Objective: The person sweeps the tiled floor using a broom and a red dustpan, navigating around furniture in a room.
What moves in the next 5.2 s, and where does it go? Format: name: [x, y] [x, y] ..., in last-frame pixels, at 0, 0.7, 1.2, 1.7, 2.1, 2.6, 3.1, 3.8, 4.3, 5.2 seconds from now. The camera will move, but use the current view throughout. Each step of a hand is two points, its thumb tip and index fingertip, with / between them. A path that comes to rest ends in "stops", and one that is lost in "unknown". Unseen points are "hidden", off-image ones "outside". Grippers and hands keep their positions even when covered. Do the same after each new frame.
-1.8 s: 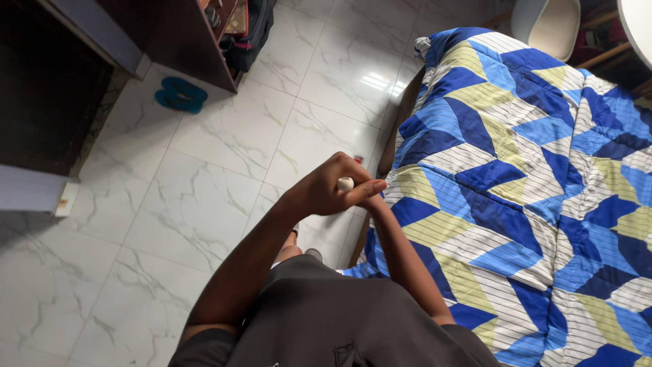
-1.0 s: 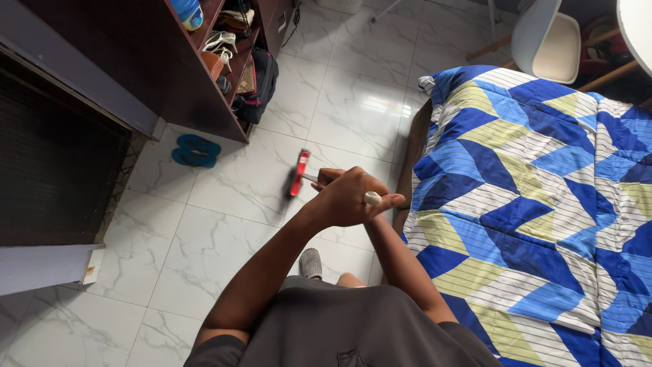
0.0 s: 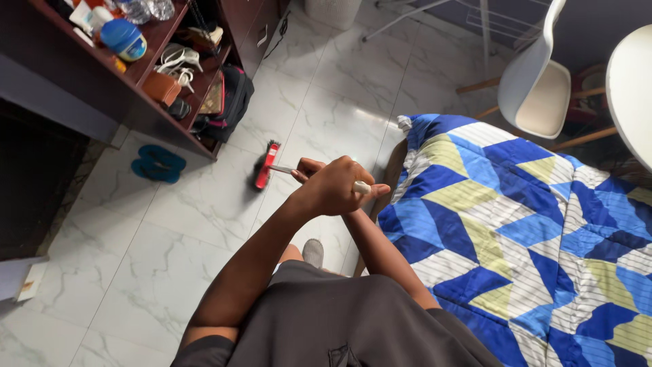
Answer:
red long-handled broom: [284, 169] [348, 100] [341, 24] [444, 6] [427, 2] outside [271, 60] [171, 158] [163, 139] [15, 296]
left hand: [383, 191]/[360, 196] [373, 75]/[348, 89] outside/[384, 12] outside outside outside/[350, 3] [276, 28]/[283, 54] [180, 90]/[191, 119] [62, 64]/[73, 112] outside
right hand: [316, 173]/[309, 177] [335, 112]/[333, 115] [347, 60]/[348, 62] [417, 27]/[422, 31] [396, 31]/[400, 38] [330, 41]/[336, 45] [271, 100]/[274, 96] [162, 138]/[162, 154] [146, 160]/[139, 163] [53, 280]/[60, 277]

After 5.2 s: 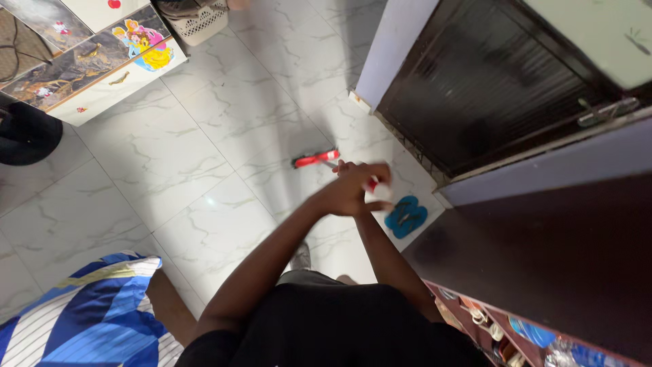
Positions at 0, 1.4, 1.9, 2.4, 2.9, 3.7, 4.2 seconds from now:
red long-handled broom: [332, 166] [335, 128] [328, 78] [262, 140] [249, 35] [167, 65] outside
left hand: [387, 211]/[382, 189] [332, 141]/[327, 141] [331, 96]/[326, 100] [283, 137]/[275, 137] [280, 60]/[276, 62] [197, 81]/[198, 78] outside
right hand: [336, 168]/[336, 170] [338, 82]/[351, 86] [348, 31]/[359, 35] [275, 62]/[285, 67] [221, 11]/[236, 9] outside outside

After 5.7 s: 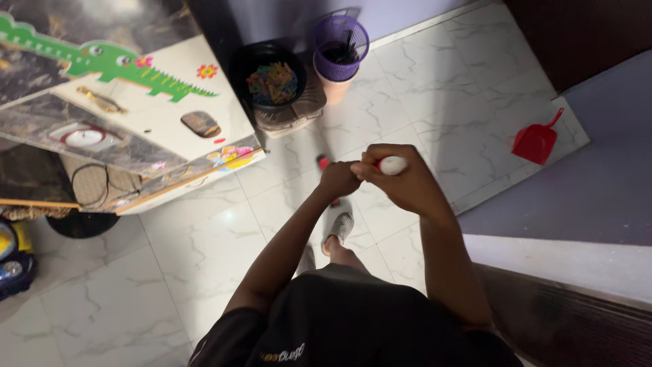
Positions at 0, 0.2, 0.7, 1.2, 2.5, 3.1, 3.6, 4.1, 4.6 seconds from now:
red long-handled broom: [338, 175] [346, 158] [392, 126] [429, 86] [428, 26] [511, 29] [515, 47] [544, 38] [511, 180]
left hand: [360, 175]/[359, 172] [349, 167]/[345, 162] [402, 146]/[401, 142] [420, 118]/[416, 114] [427, 76]/[426, 76] [497, 81]/[494, 81] [498, 60]/[525, 60] [608, 6]/[590, 7] [590, 151]/[566, 151]
right hand: [354, 168]/[366, 177] [369, 131]/[376, 141] [433, 96]/[438, 103] [483, 40]/[483, 49] outside outside [543, 23]/[525, 36] [535, 58]/[547, 68] [473, 200]/[472, 202]

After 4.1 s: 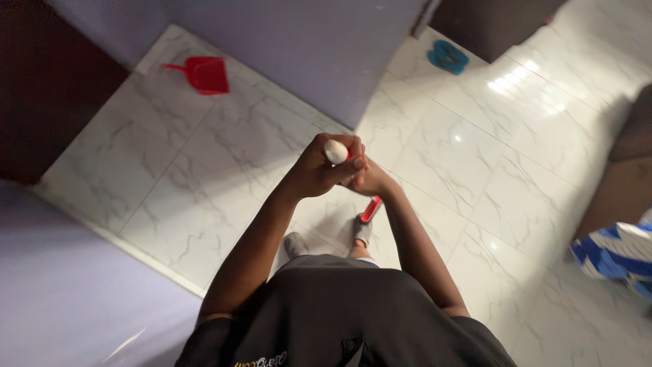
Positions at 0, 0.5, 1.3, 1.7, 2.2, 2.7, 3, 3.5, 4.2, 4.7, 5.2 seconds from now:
red long-handled broom: [359, 186] [464, 132] [443, 112] [383, 126] [325, 138] [343, 181] [294, 147] [272, 135] [261, 97] [206, 163] [159, 243]
left hand: [369, 158]/[349, 168] [509, 103]/[490, 116] [477, 108]/[453, 128] [407, 109]/[383, 132] [337, 128]/[311, 143] [349, 140]/[321, 156] [321, 104]/[288, 119] [264, 75]/[230, 87] [256, 111]/[247, 66] [239, 156]/[234, 154] [203, 213]/[195, 217]
right hand: [335, 170]/[336, 151] [446, 143]/[444, 142] [414, 135]/[412, 134] [363, 147]/[364, 150] [329, 138]/[329, 145] [331, 165]/[331, 161] [288, 140]/[288, 129] [288, 143]/[292, 144] [252, 88]/[257, 95] [160, 147]/[168, 144] [158, 205]/[154, 210]

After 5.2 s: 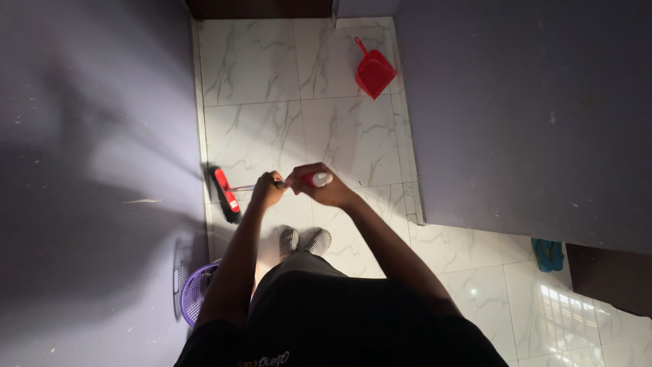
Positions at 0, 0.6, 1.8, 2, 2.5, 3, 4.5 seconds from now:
red long-handled broom: [251, 188] [350, 158] [303, 55] [311, 35] outside outside outside
left hand: [287, 185]/[279, 181] [366, 161]/[365, 158] [331, 94]/[335, 89] [341, 74]/[343, 72] [270, 28]/[266, 28] outside [355, 8]/[355, 13]
right hand: [294, 187]/[288, 186] [346, 139]/[353, 152] [290, 2]/[299, 21] outside outside outside outside

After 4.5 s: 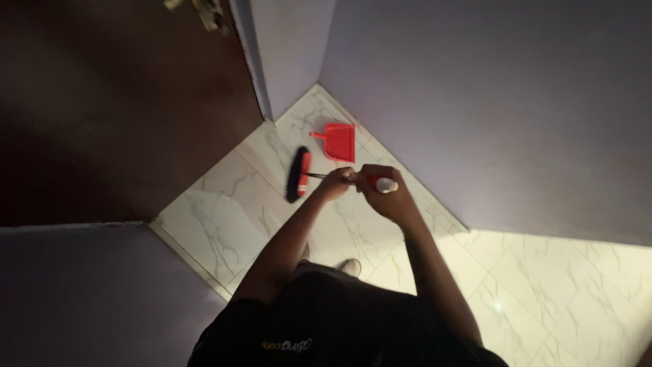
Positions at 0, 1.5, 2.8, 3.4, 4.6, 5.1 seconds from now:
red long-handled broom: [322, 176] [449, 198] [331, 119] [353, 85] [488, 213] [470, 220]
red dustpan: [339, 142] [339, 142] [294, 122] [270, 165] stops
left hand: [352, 179]/[355, 182] [463, 206]/[459, 204] [368, 118]/[359, 128] [372, 107]/[370, 105] [496, 230]/[483, 226] [455, 222]/[454, 225]
right hand: [352, 176]/[359, 186] [533, 208]/[525, 220] [407, 75]/[411, 85] [415, 73]/[417, 80] [617, 232]/[623, 242] [556, 240]/[569, 248]

